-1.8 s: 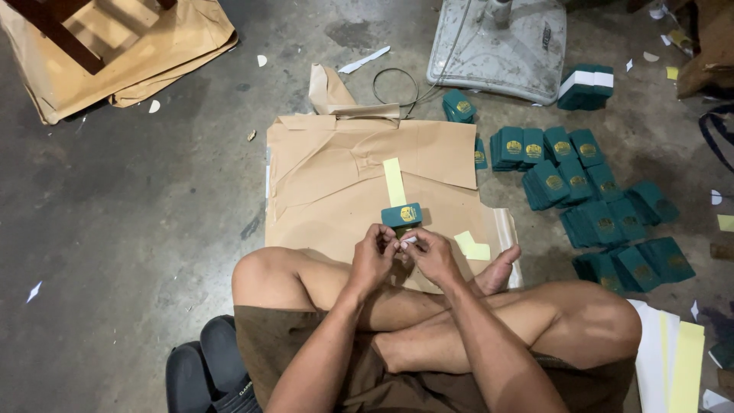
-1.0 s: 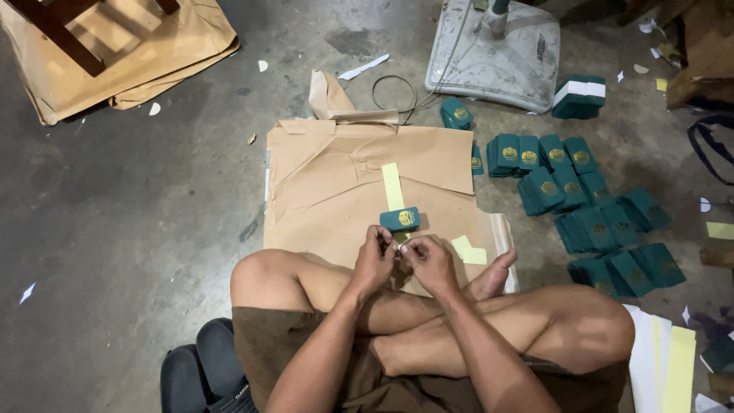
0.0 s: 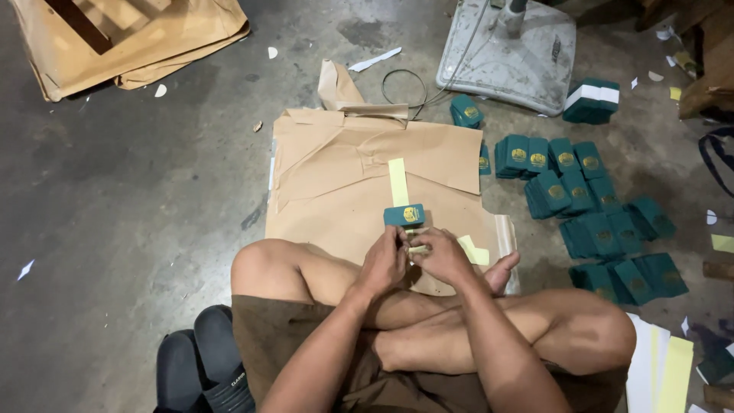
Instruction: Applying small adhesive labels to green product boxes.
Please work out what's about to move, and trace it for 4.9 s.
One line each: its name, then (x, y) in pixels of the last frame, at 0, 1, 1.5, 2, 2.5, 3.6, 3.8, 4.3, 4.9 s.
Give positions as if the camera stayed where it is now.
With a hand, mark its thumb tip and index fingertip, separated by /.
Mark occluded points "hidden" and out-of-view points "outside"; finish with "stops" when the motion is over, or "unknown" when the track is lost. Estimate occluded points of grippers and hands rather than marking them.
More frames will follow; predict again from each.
long white label strip with yellow backing: (400, 200) (402, 231) (404, 230) (406, 231) (406, 231) (406, 231) (406, 231) (407, 229) (402, 234)
left hand: (404, 246)/(401, 234) (407, 257)/(408, 264) (401, 256)/(399, 263) (385, 217)/(376, 210) (388, 222)/(382, 209) (395, 219)/(389, 209) (395, 214)/(388, 208) stops
right hand: (415, 254)/(412, 240) (412, 261)/(409, 260) (453, 237)/(459, 227) (428, 215)/(432, 213) (424, 219)/(427, 216) (420, 222)/(418, 214) (421, 220)/(419, 212) (402, 172)/(400, 149) (406, 203)/(407, 203)

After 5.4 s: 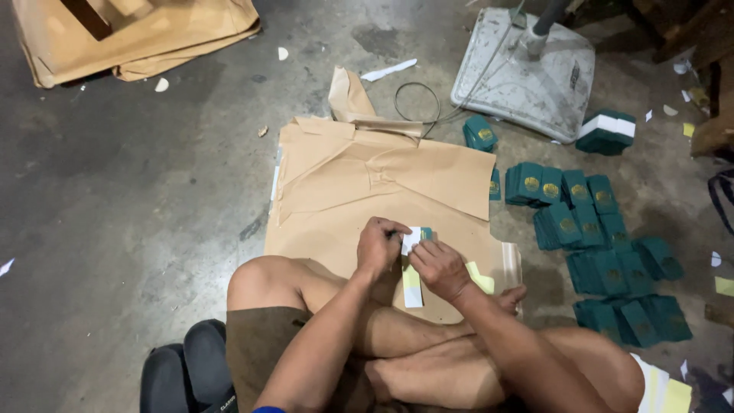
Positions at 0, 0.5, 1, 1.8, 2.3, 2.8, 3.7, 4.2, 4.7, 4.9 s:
left hand: (399, 235)/(405, 231) (399, 250)/(411, 239) (398, 247)/(409, 231) (401, 253)/(407, 234) (403, 251)/(406, 236) (404, 248)/(405, 234) (403, 253)/(401, 243) (403, 258)/(403, 246) (402, 253)/(402, 243) (401, 251)/(401, 244)
right hand: (418, 261)/(415, 256) (420, 259)/(414, 255) (410, 249)/(409, 254) (408, 248)/(409, 252) (414, 253)/(416, 255) (425, 285)/(426, 266) (425, 262)/(417, 251) (426, 251)/(420, 245) stops

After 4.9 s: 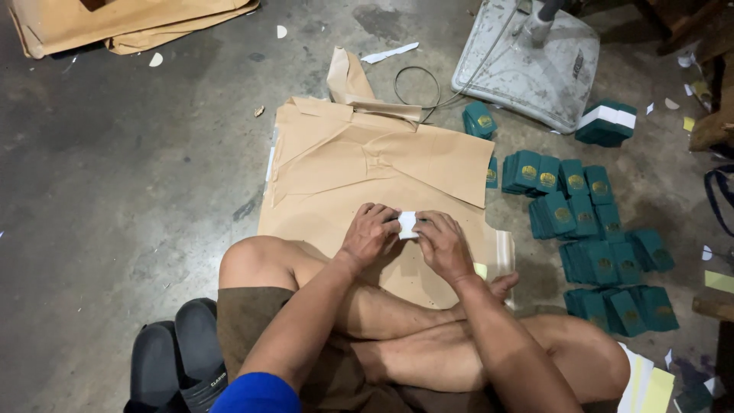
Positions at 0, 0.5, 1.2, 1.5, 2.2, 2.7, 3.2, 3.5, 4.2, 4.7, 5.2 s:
stack of green cards with gold logo: (409, 223) (409, 221) (409, 219) (408, 218) (418, 221) (421, 222) (417, 221) (412, 246) (406, 228) (401, 229) (431, 237)
long white label strip with yellow backing: (407, 224) (408, 220) (408, 215) (407, 215) (413, 220) (417, 219) (411, 235) (407, 245) (404, 227) (416, 232) (430, 237)
left hand: (397, 237)/(397, 229) (403, 233)/(401, 226) (408, 227)/(391, 220) (408, 225)/(389, 218) (414, 226)/(407, 212) (405, 228)/(412, 216) (403, 230)/(402, 221) (404, 265)/(404, 229) (394, 238)/(398, 202) (401, 248)/(397, 205) (419, 256)/(415, 208)
right hand: (421, 238)/(417, 227) (419, 230)/(418, 224) (414, 226)/(421, 225) (413, 224)/(432, 211) (418, 216)/(433, 213) (418, 217)/(432, 213) (417, 220)/(430, 205) (416, 243)/(413, 216) (412, 247)/(410, 206) (404, 251)/(401, 201) (438, 257)/(442, 216)

